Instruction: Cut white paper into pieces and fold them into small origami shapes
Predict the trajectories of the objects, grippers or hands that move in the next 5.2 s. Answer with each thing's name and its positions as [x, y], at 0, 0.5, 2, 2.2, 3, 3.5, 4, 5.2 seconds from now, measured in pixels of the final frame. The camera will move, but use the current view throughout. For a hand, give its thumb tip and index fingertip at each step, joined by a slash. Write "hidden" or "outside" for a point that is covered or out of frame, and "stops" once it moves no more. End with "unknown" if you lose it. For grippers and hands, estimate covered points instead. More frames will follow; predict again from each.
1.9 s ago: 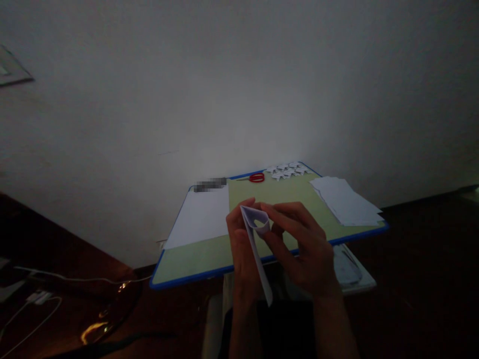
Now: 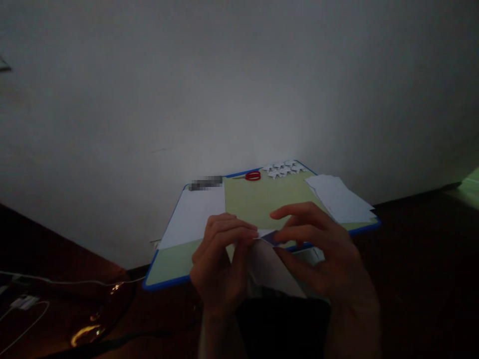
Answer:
folded white paper: [268, 259] [275, 255] [239, 245] [240, 243] [218, 256] [229, 256] [229, 265] [226, 265]
left hand: [254, 235]/[259, 239] [256, 232]/[260, 239] [218, 221]/[219, 213] [226, 221]/[234, 207] [198, 231]/[214, 220] [191, 228]/[216, 212] [195, 239]/[222, 214] [192, 230]/[224, 210]
right hand: [275, 249]/[273, 246] [277, 243]/[284, 227] [256, 233]/[242, 212] [257, 229]/[243, 209] [239, 250]/[221, 238] [243, 256]/[222, 229] [240, 260]/[217, 239] [240, 264]/[212, 244]

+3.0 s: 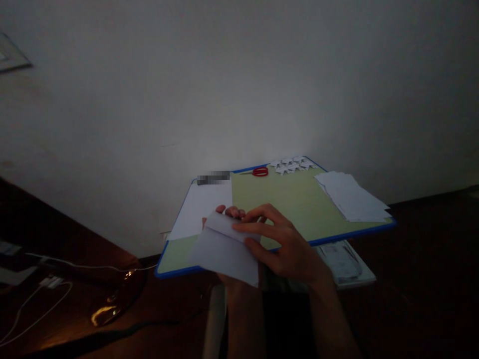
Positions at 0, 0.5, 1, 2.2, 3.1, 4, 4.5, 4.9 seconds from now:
folded white paper: [228, 247] [240, 248] [241, 256] [237, 255] stops
left hand: [208, 223]/[223, 213] [203, 219]/[227, 205] [208, 229]/[233, 207] [205, 220]/[235, 202] [202, 222]/[233, 201] [202, 217]/[235, 202] [203, 217]/[239, 204] [210, 217]/[243, 213]
right hand: [248, 242]/[232, 230] [253, 248]/[233, 221] [251, 252]/[229, 230] [250, 256]/[225, 235] stops

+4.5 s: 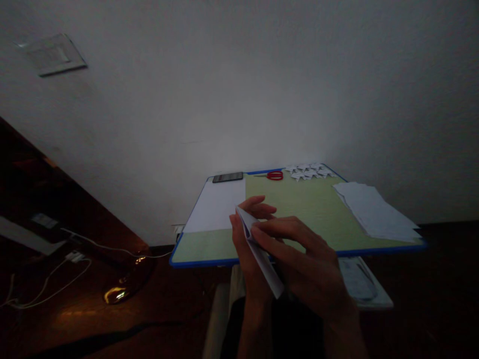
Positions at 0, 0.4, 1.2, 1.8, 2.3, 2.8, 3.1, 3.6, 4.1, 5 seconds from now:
folded white paper: [257, 249] [260, 252] [261, 248] [266, 226] [286, 217] [280, 223] [282, 224] [282, 226] [279, 224] [282, 228]
left hand: [230, 210]/[261, 203] [236, 211]/[266, 212] [235, 217]/[254, 217] [245, 222]/[264, 215] [275, 218]/[274, 212] [270, 219]/[269, 221] [271, 219]/[269, 223] [271, 220]/[269, 225] [272, 222]/[272, 215] [274, 232]/[282, 230]
right hand: [268, 250]/[251, 234] [268, 253]/[253, 233] [293, 278]/[258, 240] [282, 245]/[280, 234] [297, 217]/[292, 216] [285, 219]/[282, 216] [285, 217]/[279, 210] [285, 216]/[282, 211] [286, 221]/[284, 219] [291, 233]/[294, 231]

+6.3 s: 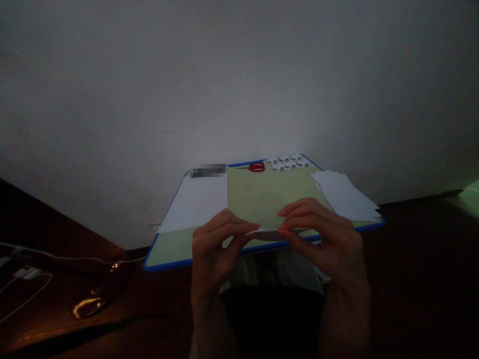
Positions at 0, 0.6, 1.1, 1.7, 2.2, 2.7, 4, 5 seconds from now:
folded white paper: [269, 234] [273, 230] [274, 238] [275, 235] [263, 218] [276, 186] [243, 194] [232, 215]
left hand: [257, 232]/[262, 232] [266, 235]/[267, 230] [277, 243]/[275, 242] [271, 235]/[271, 236] [230, 216]/[225, 219] [269, 218]/[271, 212] [252, 202]/[240, 199] [203, 200]/[209, 208]
right hand: [280, 234]/[283, 233] [278, 231]/[281, 233] [278, 242]/[275, 242] [271, 239]/[271, 239] [292, 244]/[291, 177] [273, 201]/[277, 181] [258, 217]/[280, 174] [249, 235]/[261, 187]

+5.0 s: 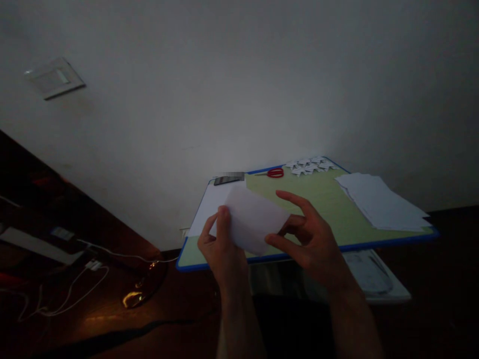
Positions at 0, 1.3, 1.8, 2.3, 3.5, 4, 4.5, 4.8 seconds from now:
folded white paper: [251, 219] [294, 209] [295, 210] [294, 210] [297, 227] [295, 234] [297, 236] [298, 237]
left hand: [225, 206]/[230, 213] [276, 222]/[281, 217] [280, 227]/[284, 221] [279, 227]/[284, 218] [279, 235]/[282, 234] [276, 222]/[276, 225] [275, 219]/[276, 220] [281, 223]/[281, 226]
right hand: [266, 238]/[277, 194] [293, 217]/[298, 217] [295, 217]/[297, 222] [293, 223]/[295, 220] [291, 228]/[354, 166] [287, 239]/[317, 177] [296, 226]/[313, 182] [291, 230]/[300, 202]

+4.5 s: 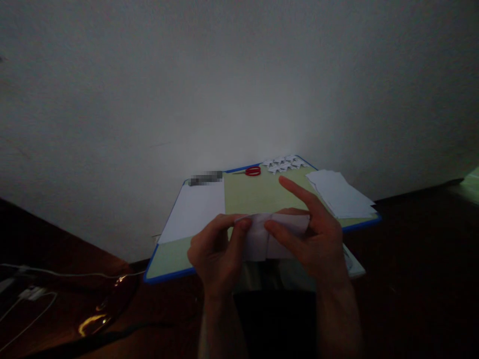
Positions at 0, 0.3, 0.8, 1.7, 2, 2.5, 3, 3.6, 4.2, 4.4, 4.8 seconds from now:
folded white paper: [266, 235] [268, 237] [267, 239] [248, 215] [254, 213] [259, 233] [245, 232] [254, 226] [255, 230] [257, 230] [261, 224]
left hand: [247, 220]/[247, 222] [252, 224]/[252, 227] [251, 223]/[253, 227] [252, 217]/[233, 204] [250, 219]/[235, 209] [254, 238]/[233, 217] [239, 234]/[215, 219] [259, 228]/[222, 192] [251, 231]/[220, 195] [241, 235]/[214, 199] [234, 231]/[209, 197]
right hand: [266, 226]/[280, 181] [261, 230]/[270, 202] [270, 219]/[270, 192] [255, 218]/[261, 189] [262, 215]/[270, 186] [261, 238]/[269, 187] [286, 222]/[294, 182] [265, 222]/[265, 219] [266, 226]/[267, 225] [269, 225]/[270, 225] [271, 219]/[275, 219]

